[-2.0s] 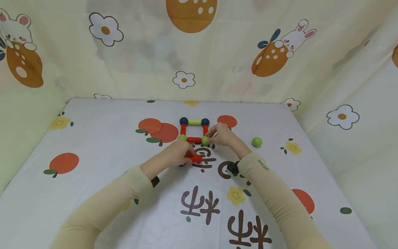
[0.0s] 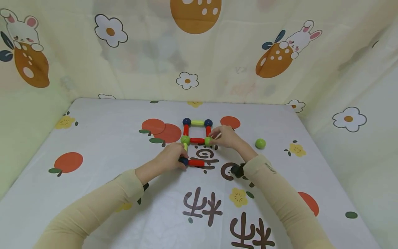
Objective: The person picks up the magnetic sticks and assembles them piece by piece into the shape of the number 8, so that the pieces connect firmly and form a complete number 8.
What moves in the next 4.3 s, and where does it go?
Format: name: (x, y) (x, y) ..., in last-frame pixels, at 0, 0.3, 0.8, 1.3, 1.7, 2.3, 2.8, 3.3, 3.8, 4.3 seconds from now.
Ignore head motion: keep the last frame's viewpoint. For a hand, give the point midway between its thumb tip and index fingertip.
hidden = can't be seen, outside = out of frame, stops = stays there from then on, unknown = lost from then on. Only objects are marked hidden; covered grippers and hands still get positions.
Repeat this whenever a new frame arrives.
green magnetic ball: (261, 143) (261, 143) (261, 143) (261, 143) (261, 143) (260, 143) (251, 148) (238, 152) (223, 157) (211, 161)
right hand: (215, 140) (217, 139) (230, 136) (246, 135) (259, 136) (265, 141) (257, 145) (244, 151) (229, 156) (218, 159)

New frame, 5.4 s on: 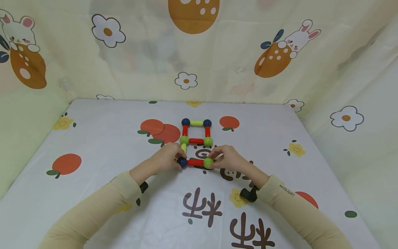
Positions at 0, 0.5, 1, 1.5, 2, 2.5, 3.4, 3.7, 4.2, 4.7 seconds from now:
yellow-green magnetic stick: hidden (149, 172) (149, 172) (149, 171) (153, 167) (167, 156) (200, 147) (204, 149) (207, 151) (209, 151)
left hand: (191, 162) (187, 160) (167, 166) (158, 172) (160, 168) (175, 158) (204, 151) (208, 151) (210, 149) (213, 151)

